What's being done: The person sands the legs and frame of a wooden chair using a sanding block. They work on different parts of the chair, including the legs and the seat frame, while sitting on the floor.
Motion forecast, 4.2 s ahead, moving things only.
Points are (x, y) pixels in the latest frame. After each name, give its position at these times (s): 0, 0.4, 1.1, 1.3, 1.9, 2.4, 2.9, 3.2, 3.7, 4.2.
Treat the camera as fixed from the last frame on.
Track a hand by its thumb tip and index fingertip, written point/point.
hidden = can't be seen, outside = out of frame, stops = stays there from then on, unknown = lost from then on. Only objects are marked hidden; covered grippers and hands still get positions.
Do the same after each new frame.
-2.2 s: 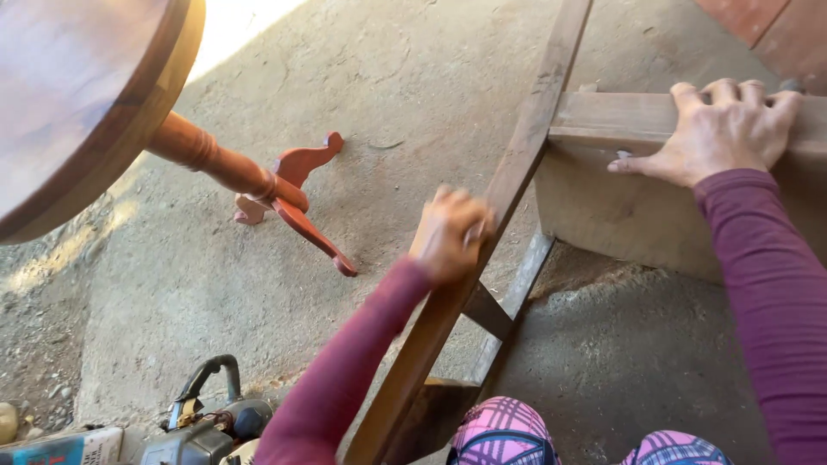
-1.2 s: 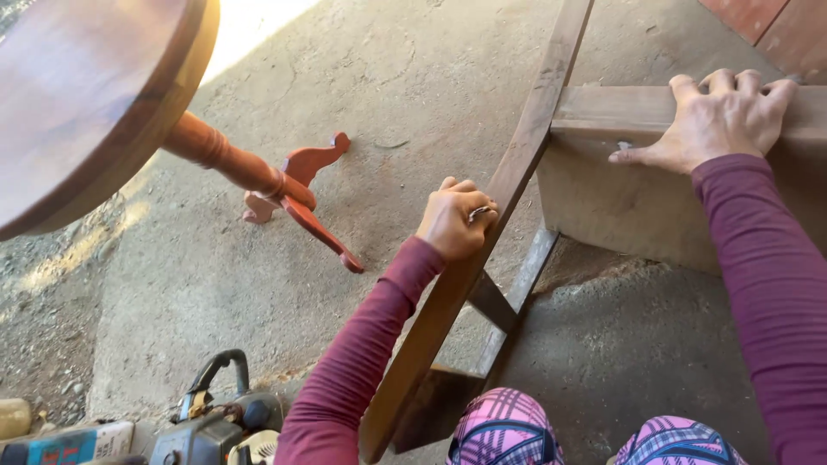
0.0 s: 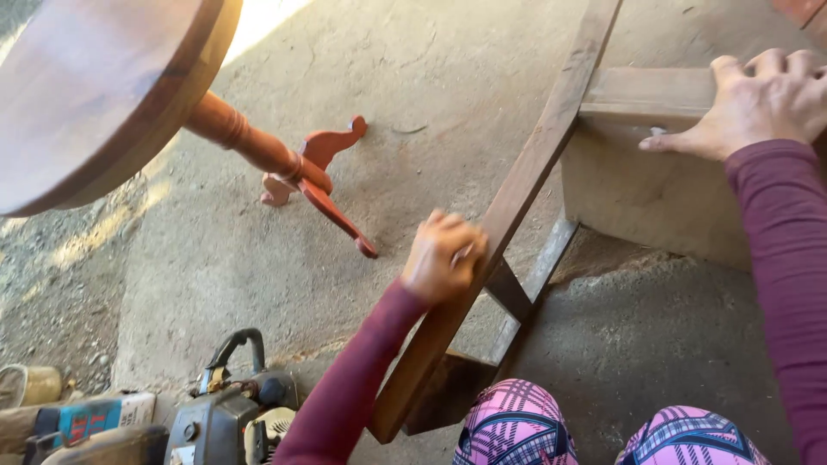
wooden chair: (607, 191) (601, 190) (608, 177) (617, 179) (620, 177) (619, 177) stops
folded reddish sandpaper: (463, 254) (436, 333) (513, 156) (553, 76) (547, 104) (553, 116) (538, 146) (515, 190) (526, 164) (544, 122)
left hand: (483, 245)/(481, 245) (454, 312)/(461, 306) (527, 152)/(528, 155) (560, 85)/(557, 87) (556, 101)/(556, 103) (563, 117)/(561, 118) (553, 141)/(549, 141) (533, 185)/(532, 185) (539, 162)/(537, 162) (554, 122)/(553, 123)
right hand: (651, 144)/(735, 76) (645, 154)/(717, 73) (631, 154)/(703, 73) (636, 152)/(708, 72) (631, 148)/(703, 70) (634, 148)/(705, 71) (636, 146)/(707, 71) (630, 148)/(702, 73) (635, 146)/(707, 69) (628, 148)/(699, 73)

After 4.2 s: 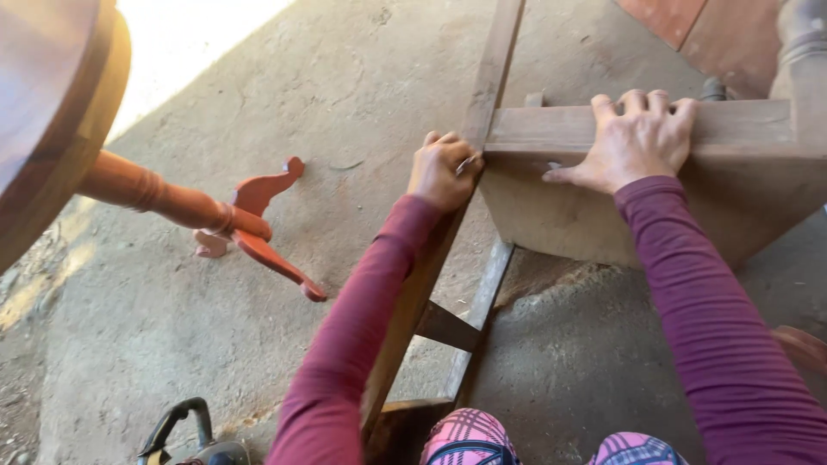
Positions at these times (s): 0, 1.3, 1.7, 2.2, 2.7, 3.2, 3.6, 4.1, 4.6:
folded reddish sandpaper: (465, 164) (424, 264) (465, 166) (452, 182) (427, 236) (412, 260) (411, 274) (430, 232) (446, 218)
left hand: (475, 163)/(474, 165) (443, 258)/(445, 252) (472, 168)/(472, 169) (463, 186)/(463, 186) (442, 232)/(441, 233) (427, 258)/(424, 262) (433, 269)/(431, 268) (442, 229)/(440, 231) (456, 214)/(454, 219)
right hand: (551, 183)/(606, 108) (552, 188)/(605, 116) (551, 187)/(606, 111) (564, 179)/(625, 107) (560, 186)/(618, 114) (554, 191)/(609, 116) (559, 189)/(616, 113) (558, 186)/(613, 113) (568, 185)/(627, 112)

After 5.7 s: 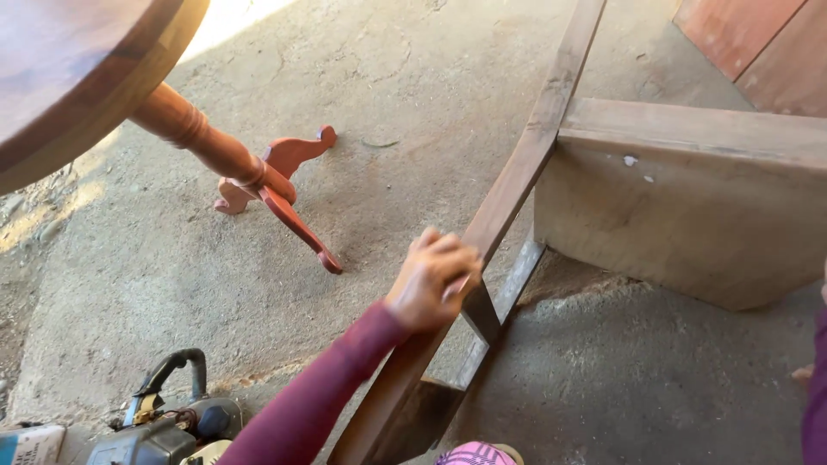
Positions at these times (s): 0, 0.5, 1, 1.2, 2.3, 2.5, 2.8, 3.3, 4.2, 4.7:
wooden chair: hidden hidden (591, 209) (575, 203) (517, 159) (515, 161) (505, 178) (505, 180) (503, 181) (494, 178)
folded reddish sandpaper: (455, 285) (431, 308) (369, 316) (352, 302) (358, 288) (360, 293) (363, 308) (390, 321) (436, 264) (612, 100)
left hand: (470, 277)/(473, 273) (454, 297)/(454, 288) (403, 338)/(400, 280) (385, 316)/(381, 264) (389, 294)/(382, 266) (390, 301)/(383, 275) (392, 314)/(383, 289) (407, 330)/(400, 303) (437, 258)/(432, 226) (600, 104)/(621, 51)

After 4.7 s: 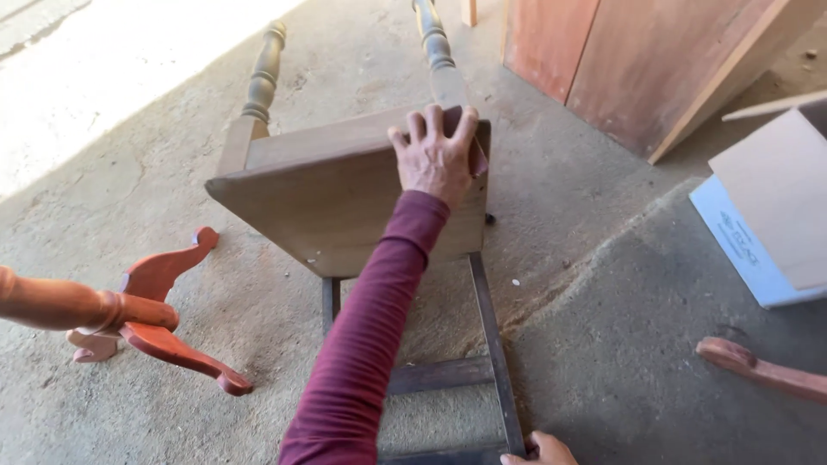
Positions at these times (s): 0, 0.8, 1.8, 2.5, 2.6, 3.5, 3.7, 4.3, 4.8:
wooden chair: (394, 243) (398, 236) (355, 248) (402, 232) (407, 228) (424, 209) (416, 218) (427, 233) (428, 230)
folded reddish sandpaper: (477, 158) (386, 136) (141, 150) (408, 108) (430, 103) (364, 344) outside outside (371, 399)
left hand: (467, 162)/(469, 111) (394, 138)/(393, 107) (175, 153)/(151, 130) (411, 96)/(395, 58) (429, 101)/(417, 57) (374, 338)/(360, 321) outside (394, 453)/(388, 436) (383, 401)/(384, 400)
right hand: (507, 456)/(519, 449) (499, 426)/(515, 411) (447, 436)/(450, 382) (530, 376)/(542, 351) (535, 373)/(545, 365) (540, 388)/(552, 355) (482, 450)/(492, 403) (481, 460)/(502, 412) (482, 455)/(507, 410)

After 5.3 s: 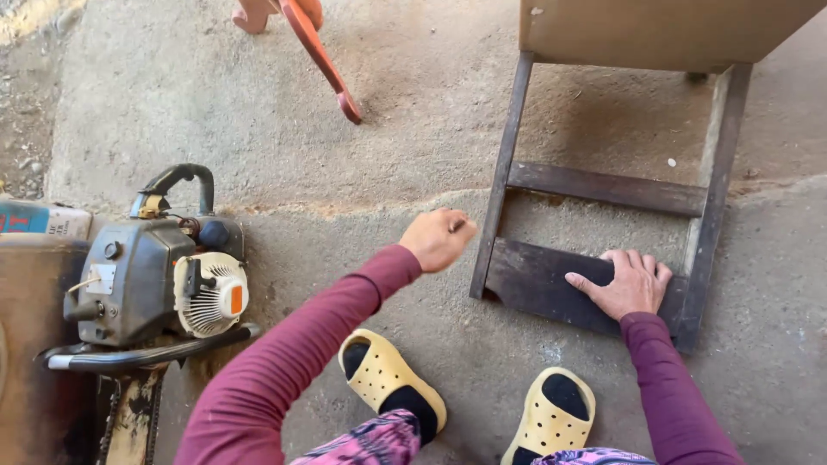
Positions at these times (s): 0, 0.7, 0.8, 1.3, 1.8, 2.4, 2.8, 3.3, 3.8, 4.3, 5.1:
folded reddish sandpaper: (456, 225) (496, 252) (490, 287) (495, 267) (499, 253) (483, 311) (498, 251) (494, 245) (509, 212) (488, 289) (494, 260)
left hand: (473, 226)/(463, 238) (499, 249)/(500, 231) (493, 280)/(494, 262) (499, 258)/(498, 236) (501, 249)/(502, 226) (484, 306)/(485, 283) (495, 253)/(498, 228) (491, 241)/(494, 222) (511, 209)/(510, 198) (482, 316)/(481, 288) (478, 263)/(486, 256)
right hand: (569, 279)/(609, 259) (568, 256)/(590, 264) (566, 256)/(588, 266) (572, 253)/(590, 267) (573, 253)/(590, 266) (568, 252)/(584, 266) (568, 253)/(585, 266) (565, 253)/(582, 266) (525, 262)/(530, 227) (496, 316)/(481, 292) (509, 275)/(505, 266)

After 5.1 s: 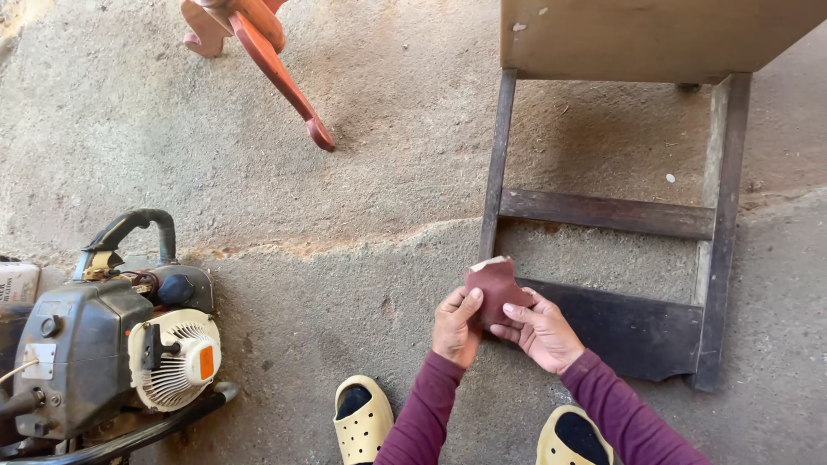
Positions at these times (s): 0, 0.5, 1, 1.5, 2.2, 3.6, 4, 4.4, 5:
folded reddish sandpaper: (494, 289) (477, 312) (493, 311) (491, 290) (496, 222) (489, 315) (495, 276) (501, 270) (492, 303)
left hand: (477, 295)/(485, 286) (486, 340)/(484, 319) (490, 320)/(486, 308) (500, 324)/(488, 286) (503, 239)/(492, 221) (488, 358)/(490, 320) (486, 298)/(497, 267) (491, 300)/(502, 269) (491, 334)/(496, 309)
right hand: (511, 304)/(505, 293) (507, 333)/(490, 310) (510, 318)/(496, 295) (511, 313)/(498, 301) (509, 230)/(500, 224) (502, 354)/(494, 338) (512, 287)/(498, 256) (514, 289)/(505, 269) (505, 333)/(495, 319)

